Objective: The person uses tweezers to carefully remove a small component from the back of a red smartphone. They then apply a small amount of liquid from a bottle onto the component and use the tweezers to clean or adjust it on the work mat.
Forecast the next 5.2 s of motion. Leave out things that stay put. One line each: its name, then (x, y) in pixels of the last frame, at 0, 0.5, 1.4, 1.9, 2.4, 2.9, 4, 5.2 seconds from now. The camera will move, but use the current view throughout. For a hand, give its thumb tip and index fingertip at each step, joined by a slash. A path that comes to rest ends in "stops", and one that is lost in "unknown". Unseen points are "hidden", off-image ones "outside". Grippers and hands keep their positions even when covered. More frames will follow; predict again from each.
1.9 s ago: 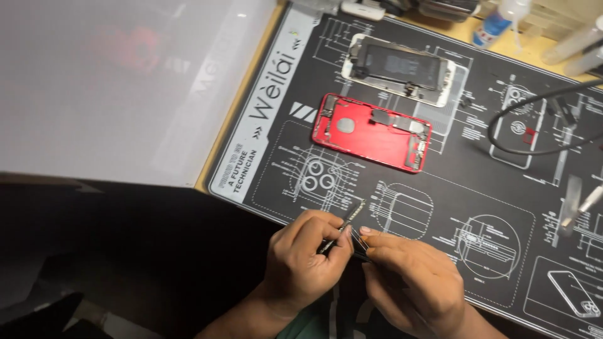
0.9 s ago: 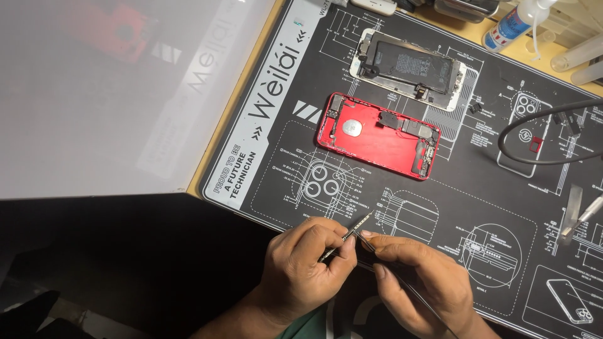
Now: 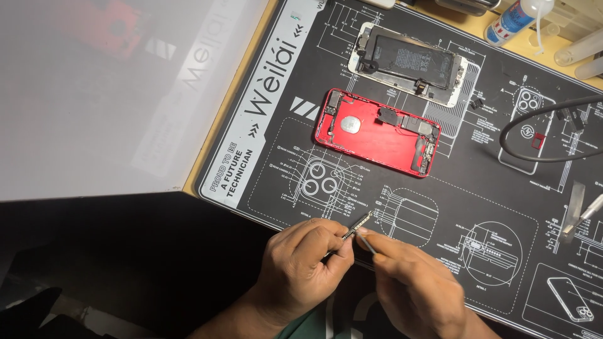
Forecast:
small phone circuit board: (348, 234) (352, 233) (353, 234) (352, 236) (351, 237) (342, 227) (378, 195) (528, 216)
dark metal tweezers: (373, 251) (388, 274) (389, 273) (372, 254) (381, 253) (408, 234) (476, 221) (476, 221)
left hand: (343, 232)/(334, 253) (341, 232)/(337, 255) (343, 230)/(337, 254) (348, 234)/(338, 253) (347, 233)/(339, 251) (346, 228)/(340, 224) (379, 209)/(383, 182) (528, 234)/(532, 218)
right hand: (378, 270)/(377, 266) (377, 268)/(383, 269) (377, 269)/(381, 267) (379, 269)/(381, 268) (385, 265)/(385, 264) (406, 259)/(409, 254) outside outside

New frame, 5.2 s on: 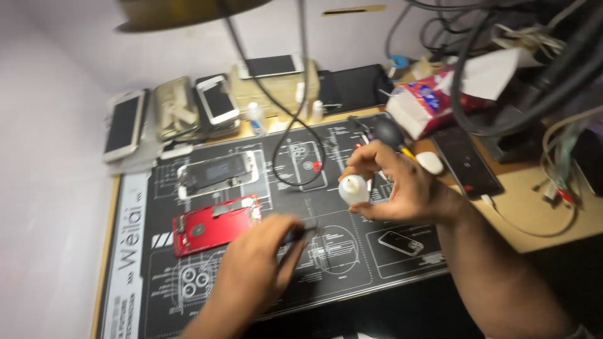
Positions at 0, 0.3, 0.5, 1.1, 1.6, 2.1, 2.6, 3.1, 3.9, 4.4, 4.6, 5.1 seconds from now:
small phone circuit board: (298, 233) (294, 217) (278, 205) (279, 212) (282, 215) (282, 214) (281, 214) (282, 215) (284, 240) (288, 241) (288, 240) (304, 241)
dark metal tweezers: (315, 241) (315, 241) (315, 241) (315, 241) (315, 241) (315, 241) (315, 241) (315, 241) (315, 241) (315, 241) (315, 241) (342, 235)
translucent squeeze bottle with needle tip: (354, 189) (338, 180) (334, 187) (320, 195) (319, 197) (320, 197) (320, 197) (324, 195) (355, 163) (345, 159) stops
left hand: (307, 242)/(301, 232) (289, 225)/(290, 210) (272, 209)/(274, 198) (277, 220)/(280, 201) (277, 222)/(281, 203) (278, 221)/(282, 202) (277, 222)/(282, 202) (278, 223)/(281, 203) (276, 249)/(285, 231) (280, 249)/(277, 238) (284, 252)/(277, 239) (308, 249)/(305, 244)
right hand: (353, 212)/(354, 166) (346, 198)/(330, 170) (338, 202)/(323, 180) (326, 210)/(309, 190) (323, 211)/(306, 191) (323, 209)/(306, 190) (324, 211)/(305, 192) (326, 210)/(311, 189) (349, 178)/(360, 143) (331, 211)/(353, 189) (311, 238)/(316, 214) (351, 239)/(334, 235)

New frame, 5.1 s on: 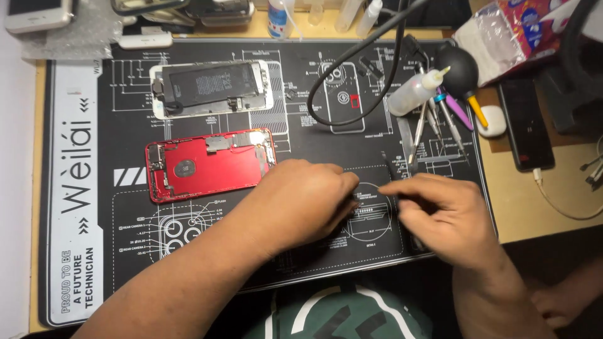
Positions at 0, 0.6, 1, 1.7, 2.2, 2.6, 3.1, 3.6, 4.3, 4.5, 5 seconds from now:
small phone circuit board: (336, 192) (357, 197) (352, 203) (347, 207) stops
dark metal tweezers: (396, 195) (424, 223) (402, 221) (396, 213) (398, 214) (402, 215) (404, 215) (400, 216) (396, 219) (395, 222) (403, 213)
left hand: (347, 204)/(340, 195) (355, 220)/(335, 206) (332, 234)/(342, 224) (327, 240)/(340, 222) (323, 247)/(340, 222) (324, 236)/(343, 220) (327, 237)/(338, 222) (325, 233)/(339, 219) (318, 264)/(338, 222) (324, 258)/(341, 217) (328, 253)/(338, 223)
right hand: (404, 201)/(383, 192) (399, 226)/(405, 213) (383, 224)/(374, 209) (376, 216)/(370, 212) (377, 214)/(369, 213) (383, 221)/(375, 205) (371, 216)/(373, 209) (369, 213)/(368, 211) (366, 214)/(367, 212) (364, 214)/(365, 212) (372, 210)/(371, 204)

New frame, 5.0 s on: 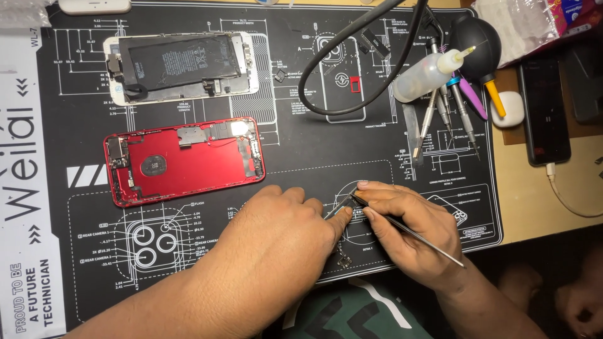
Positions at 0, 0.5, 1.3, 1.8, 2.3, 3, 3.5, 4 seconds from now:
small phone circuit board: (340, 205) (340, 205) (359, 196) (354, 204) stops
dark metal tweezers: (408, 231) (408, 226) (415, 171) (421, 211) (416, 210) stops
left hand: (320, 255)/(331, 223) (306, 287)/(328, 224) (343, 216)/(335, 202) (327, 212)/(323, 217) stops
right hand: (369, 214)/(368, 206) (365, 212)/(363, 205) (374, 182)/(375, 176) (375, 197)/(375, 199) (370, 200)/(369, 202) stops

